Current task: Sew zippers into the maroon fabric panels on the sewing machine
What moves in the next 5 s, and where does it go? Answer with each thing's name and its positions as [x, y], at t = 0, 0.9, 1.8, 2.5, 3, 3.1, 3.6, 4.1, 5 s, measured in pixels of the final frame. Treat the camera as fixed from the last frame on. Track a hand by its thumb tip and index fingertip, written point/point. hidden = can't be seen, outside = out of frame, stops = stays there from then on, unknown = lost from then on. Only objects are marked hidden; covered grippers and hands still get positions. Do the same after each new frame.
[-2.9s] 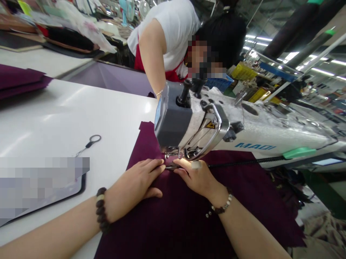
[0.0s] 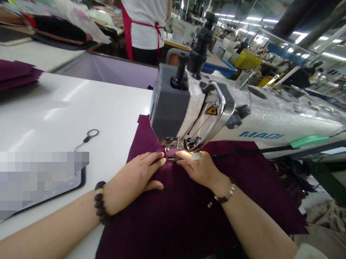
maroon fabric panel with zipper: [184, 198] [184, 198] [184, 198] [183, 198] [184, 201] [184, 201] [184, 201] [184, 201] [193, 204]
left hand: [162, 184]/[165, 161] [162, 183]/[166, 161] [162, 183]/[165, 161] [163, 185]/[166, 162] [163, 186]/[164, 161] [162, 186]/[163, 161] [162, 186]/[164, 162] [163, 186]/[164, 162] [167, 158]/[165, 160]

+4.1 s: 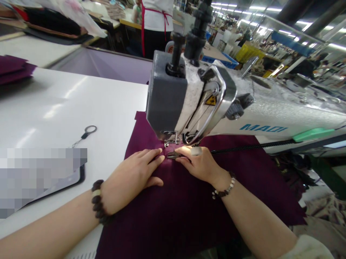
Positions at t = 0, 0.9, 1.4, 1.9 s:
maroon fabric panel with zipper: [184, 196] [193, 198] [193, 198] [189, 195]
pink thread snips on black cord: [175, 155] [179, 157] [177, 158] [262, 181]
left hand: [163, 181]/[163, 157] [167, 154]/[164, 155] [165, 154]/[164, 156] [164, 163]/[161, 154]
right hand: [177, 158]/[175, 153] [177, 160]/[177, 157] [176, 159]/[175, 159] [261, 183]/[251, 176]

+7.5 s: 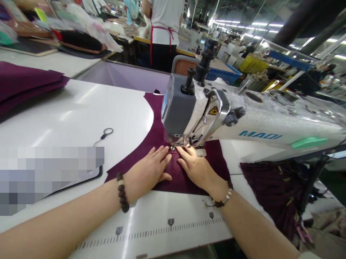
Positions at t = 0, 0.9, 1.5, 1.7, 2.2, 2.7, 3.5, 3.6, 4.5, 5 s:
maroon fabric panel with zipper: [174, 164] [174, 163] [174, 163] [174, 163] [183, 170] [185, 183] [179, 183] stops
left hand: [171, 177]/[170, 157] [171, 175]/[170, 154] [170, 174]/[169, 154] [168, 173]/[169, 153] [167, 172]/[168, 155] [170, 169]/[168, 151] stops
right hand: [179, 159]/[176, 147] [179, 157]/[176, 147] [179, 157]/[176, 147] [179, 158]/[177, 147] [194, 158]/[193, 145] [187, 177]/[187, 161] [176, 166]/[176, 150] stops

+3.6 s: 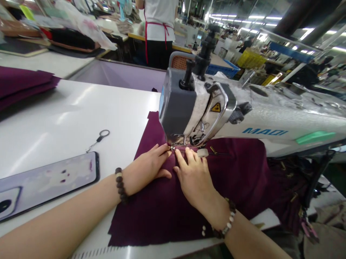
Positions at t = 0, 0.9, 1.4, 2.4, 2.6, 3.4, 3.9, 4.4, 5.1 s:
maroon fabric panel with zipper: [180, 184] [180, 183] [180, 183] [181, 181] [181, 181] [181, 181] [181, 181] [198, 202] [202, 218]
pink thread snips on black cord: [308, 229] [308, 229] [308, 229] [308, 229] [308, 229] [308, 229] [308, 229] [308, 229] [300, 204]
left hand: [172, 175]/[172, 152] [171, 174]/[171, 153] [171, 173]/[172, 151] [172, 170]/[172, 150] [172, 171]/[172, 151] [171, 169]/[171, 149] [171, 170]/[172, 150] [162, 214]/[165, 187] [162, 181]/[163, 182]
right hand: [177, 167]/[176, 150] [176, 165]/[176, 149] [176, 165]/[176, 149] [176, 163]/[175, 148] [176, 163]/[176, 148] [175, 162]/[176, 148] [175, 163]/[176, 148] [177, 204]/[178, 180] [305, 205]/[296, 191]

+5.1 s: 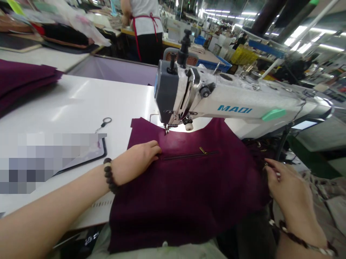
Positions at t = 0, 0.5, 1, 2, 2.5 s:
pink thread snips on black cord: [268, 170] [285, 177] [309, 187] [208, 161] [185, 158]
left hand: [158, 155]/[159, 157] [160, 158]/[159, 162] [168, 149]/[168, 150] [171, 150]/[167, 152] [171, 160]/[170, 154]
right hand: [268, 167]/[264, 160] [274, 180]/[266, 169] [316, 184]/[332, 161] [206, 161]/[199, 157] [186, 158]/[187, 158]

